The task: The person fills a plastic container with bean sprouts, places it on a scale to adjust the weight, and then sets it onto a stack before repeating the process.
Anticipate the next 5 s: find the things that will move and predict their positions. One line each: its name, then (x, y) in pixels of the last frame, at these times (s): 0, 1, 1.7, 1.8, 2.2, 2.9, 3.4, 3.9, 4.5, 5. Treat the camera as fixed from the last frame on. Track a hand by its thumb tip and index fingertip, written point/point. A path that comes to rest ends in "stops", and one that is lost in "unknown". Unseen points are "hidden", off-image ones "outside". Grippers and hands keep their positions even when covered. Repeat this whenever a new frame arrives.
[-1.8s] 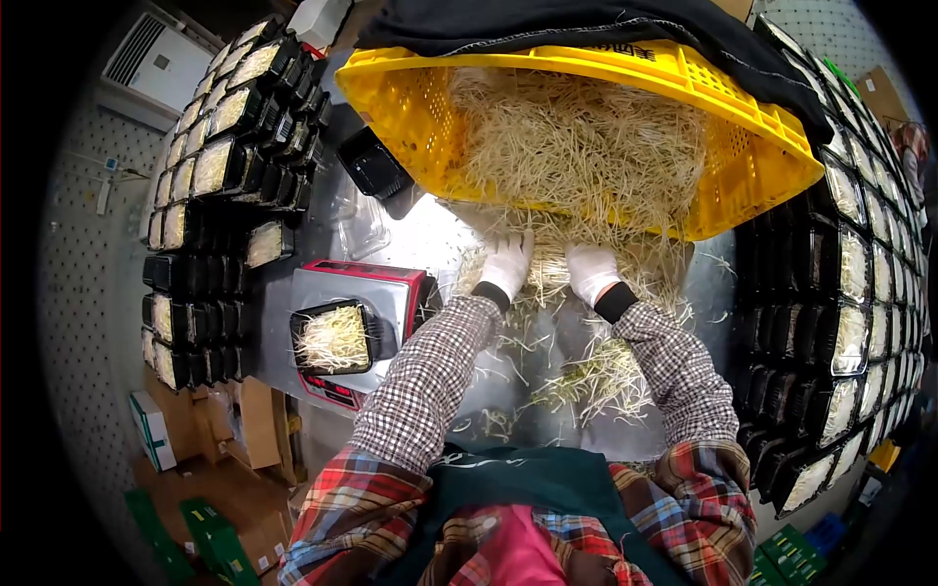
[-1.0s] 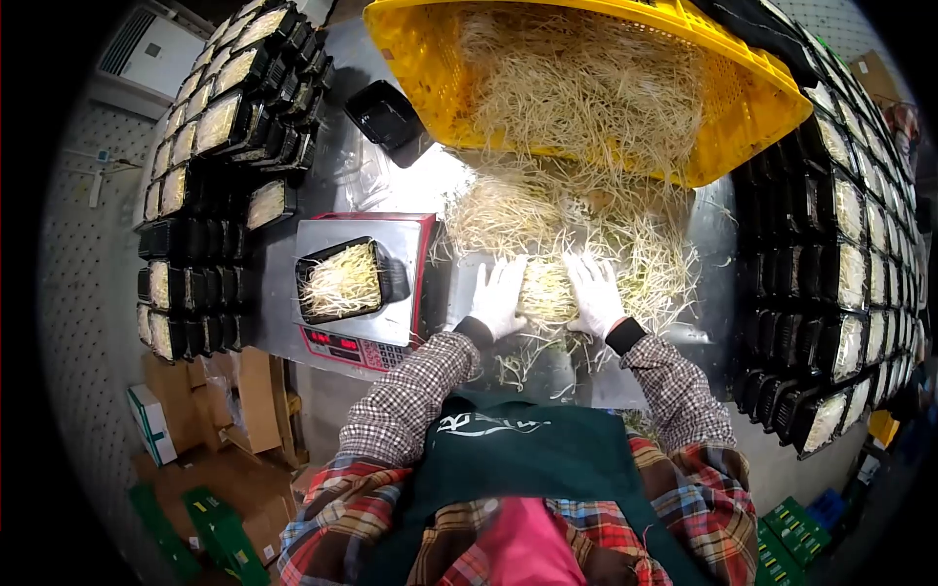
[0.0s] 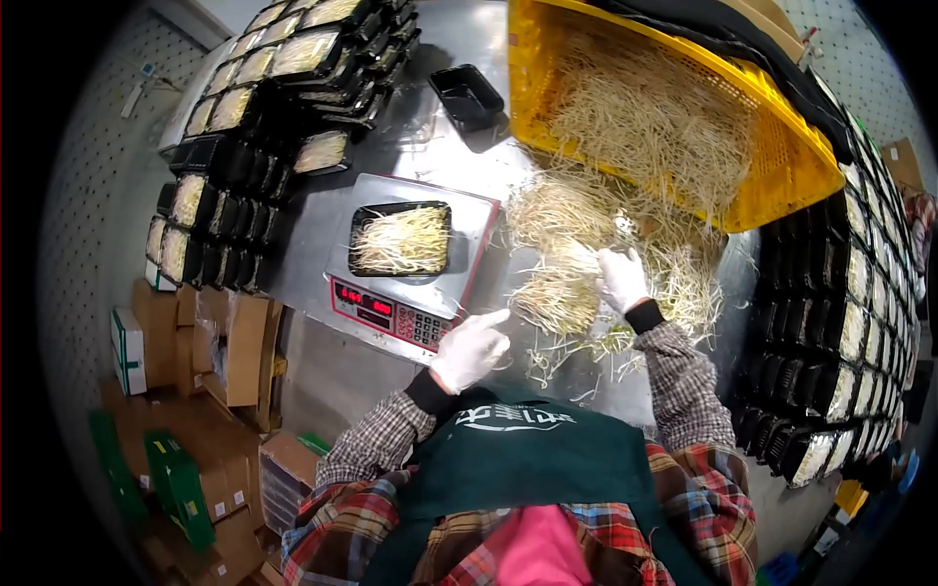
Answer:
left hand: (496, 342)/(498, 335) (403, 250)/(405, 203) (359, 225)/(350, 186) (389, 251)/(379, 205) (397, 254)/(397, 209) (331, 220)/(328, 194) (359, 213)/(367, 187) (401, 252)/(393, 204) (386, 259)/(391, 210) (376, 253)/(374, 198)
right hand: (599, 275)/(602, 264) (451, 229)/(450, 224) (405, 223)/(404, 214) (404, 223)/(406, 216) (564, 268)/(560, 254) (577, 295)/(578, 279) (471, 238)/(453, 200) (400, 247)/(392, 207) (404, 257)/(392, 204) (398, 258)/(379, 181)

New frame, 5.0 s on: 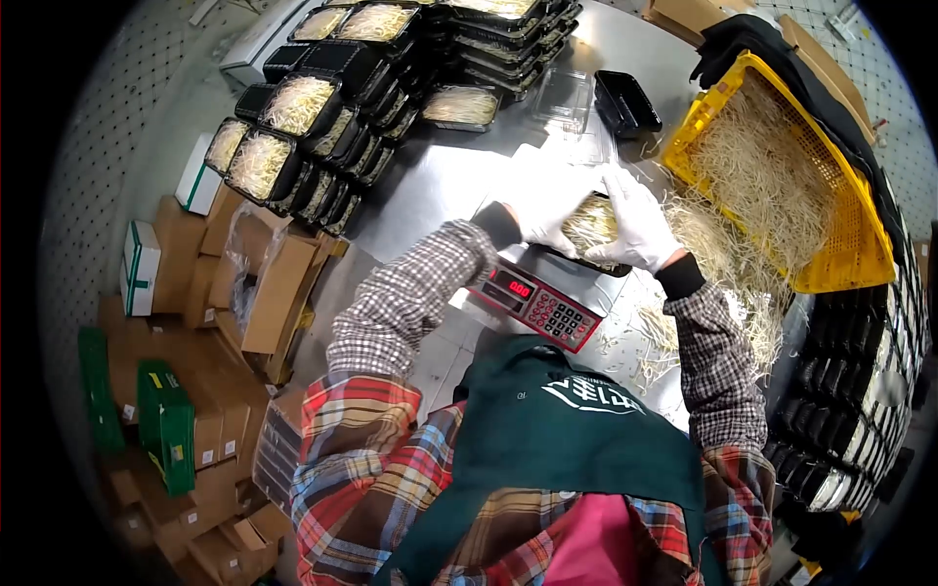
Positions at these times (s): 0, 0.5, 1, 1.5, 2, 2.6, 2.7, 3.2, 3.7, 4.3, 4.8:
left hand: (573, 236)/(594, 181) (584, 229)/(604, 201) (564, 248)/(595, 187) (591, 244)/(615, 204) (562, 190)/(571, 169) (584, 250)/(599, 190) (582, 246)/(596, 192) (579, 244)/(601, 190) (582, 225)/(594, 207) (528, 244)/(556, 170) (592, 253)/(619, 214)
right hand: (595, 247)/(609, 167) (643, 242)/(643, 245) (696, 318)/(697, 318) (680, 334)/(688, 324) (725, 312)/(724, 288) (622, 233)/(623, 203) (628, 236)/(630, 210) (701, 271)/(702, 261) (585, 236)/(601, 195) (636, 275)/(656, 217) (661, 259)/(655, 244)

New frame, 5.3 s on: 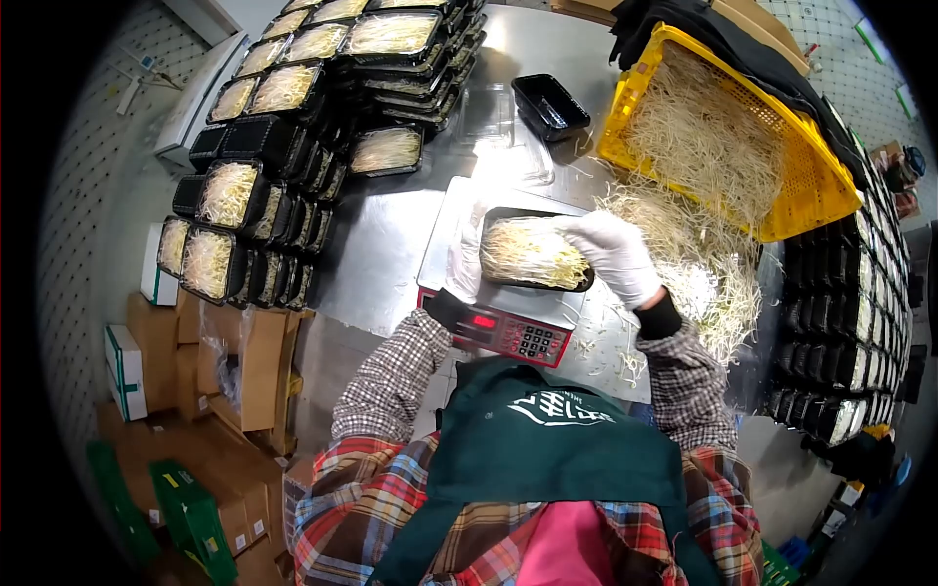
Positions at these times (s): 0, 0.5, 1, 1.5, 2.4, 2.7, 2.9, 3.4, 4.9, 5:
black plastic tray: (536, 251) (536, 251) (542, 245) (542, 248) (542, 248) (542, 248) (542, 249) (549, 248) (381, 148) (384, 149)
clear plastic lid: (520, 161) (520, 161) (520, 161) (520, 161) (526, 150) (545, 237) (545, 246) (551, 246) (380, 146) (382, 147)
left hand: (487, 230)/(482, 201) (544, 238)/(542, 215) (510, 236)/(516, 204) (504, 175)/(501, 156) (499, 153)/(512, 154) (510, 236)/(523, 215) (540, 241)/(534, 197) (550, 243)/(541, 206) (345, 160)/(348, 163) (349, 150)/(365, 155)
right hand: (573, 244)/(566, 225) (545, 241)/(550, 214) (585, 237)/(581, 214) (641, 237)/(645, 215) (669, 237)/(684, 208) (594, 232)/(600, 196) (588, 219)/(586, 205) (582, 216)/(583, 221) (553, 265)/(563, 234) (587, 295)/(599, 271)

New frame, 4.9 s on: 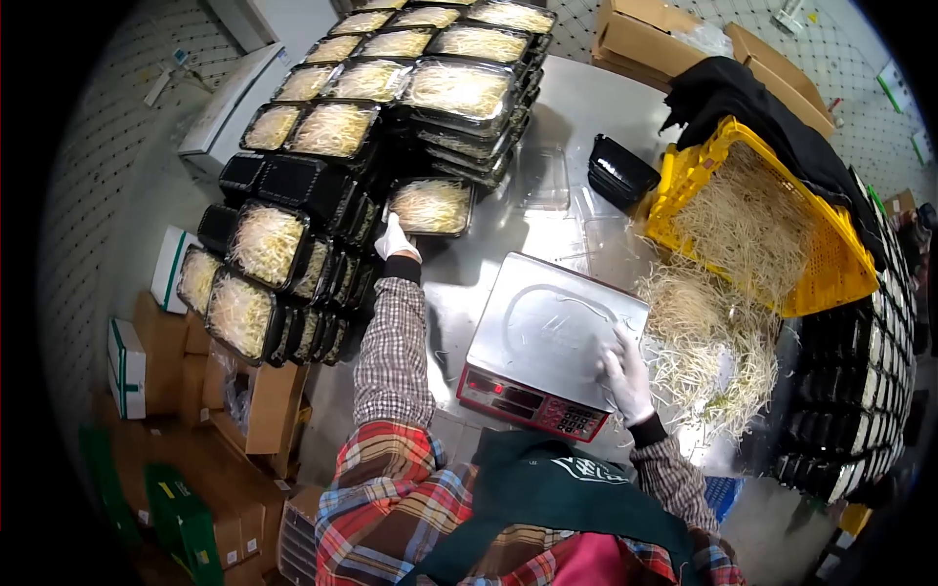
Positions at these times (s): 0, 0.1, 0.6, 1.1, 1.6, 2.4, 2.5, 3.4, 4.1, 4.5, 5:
black plastic tray: (623, 168) (623, 168) (623, 168) (623, 168) (623, 168) (623, 168) (612, 166) (622, 161) (707, 347) (606, 353) (605, 356)
bunch of bean sprouts: hidden hidden (687, 307) (677, 297) (710, 313) (699, 316) (705, 315) (734, 334) (711, 346) (596, 354) (619, 355)
left hand: (391, 215)/(392, 217) (398, 206)/(413, 212) (411, 206)/(398, 219) (660, 302)/(659, 274) (680, 342)/(669, 335) (611, 128)/(576, 122) (600, 126)/(572, 129) (575, 155)/(572, 164) (675, 358)/(682, 329) (582, 382)/(572, 325) (607, 394)/(616, 337)
right hand: (606, 357)/(617, 326) (630, 382)/(643, 358) (679, 385)/(720, 348) (686, 330)/(691, 269) (719, 327)/(727, 297) (703, 333)/(724, 291) (715, 333)/(726, 292) (743, 345)/(738, 325) (732, 356)/(730, 331) (594, 361)/(576, 339) (646, 379)/(645, 314)

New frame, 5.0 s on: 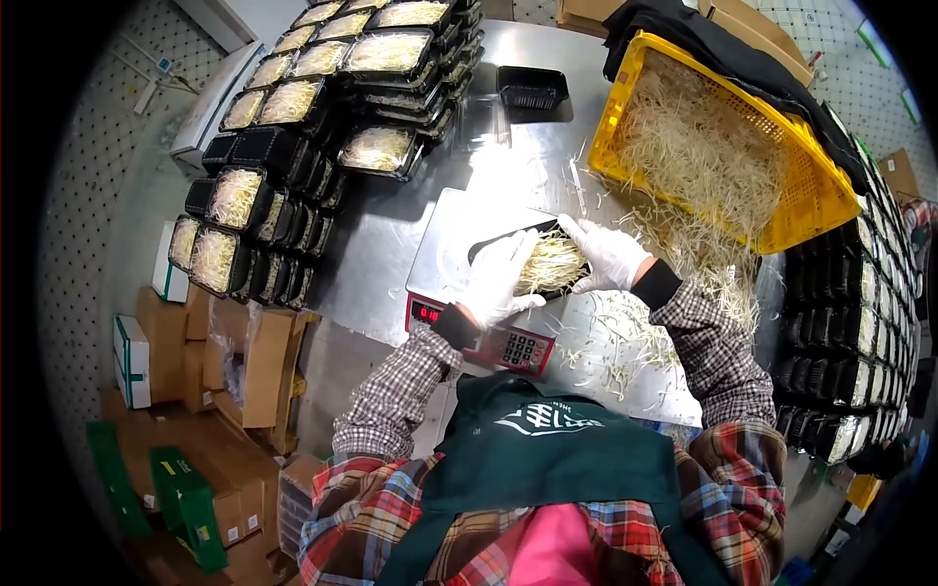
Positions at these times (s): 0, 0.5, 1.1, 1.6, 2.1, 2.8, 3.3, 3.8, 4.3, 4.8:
left hand: (535, 302)/(531, 237) (527, 294)/(538, 240) (552, 286)/(543, 238) (531, 279)/(550, 237) (652, 201)/(680, 153) (658, 82)/(664, 54) (656, 79)/(657, 55) (662, 201)/(656, 170) (653, 306)/(673, 251) (643, 244)/(655, 212)
right hand: (578, 288)/(563, 217) (613, 242)/(605, 236) (558, 259)/(547, 235) (602, 292)/(608, 261) (754, 260)/(766, 251) (694, 107)/(693, 100) (703, 119)/(700, 105) (706, 215)/(694, 177) (683, 311)/(689, 261) (686, 254)/(680, 219)

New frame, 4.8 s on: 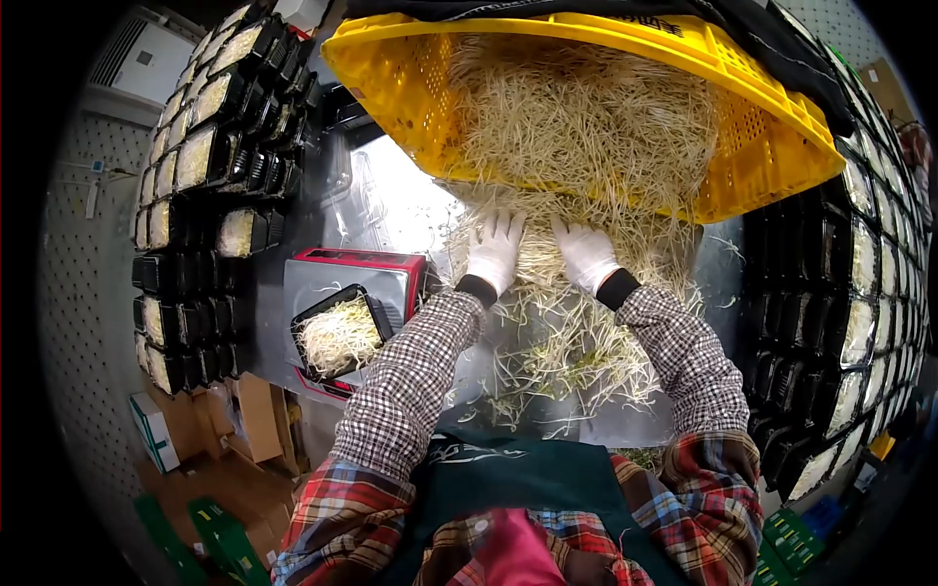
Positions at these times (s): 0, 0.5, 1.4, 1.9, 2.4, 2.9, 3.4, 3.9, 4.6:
black plastic tray: (340, 333) (340, 333) (340, 333) (340, 333) (340, 333) (335, 341) stops
left hand: (509, 258)/(519, 212) (505, 272)/(519, 218) (486, 347)/(489, 340) (478, 355)/(480, 345) (326, 375)/(310, 350) (336, 372)/(297, 330) (316, 375)/(294, 335) (338, 376)/(297, 326) (341, 364)/(313, 317)
right hand: (574, 259)/(559, 213) (616, 314)/(603, 266) (593, 329)/(586, 309) (499, 365)/(486, 324) (497, 370)/(492, 341) (339, 347)/(302, 315) (348, 375)/(288, 323) (360, 345)/(320, 312) (434, 309)/(436, 299)

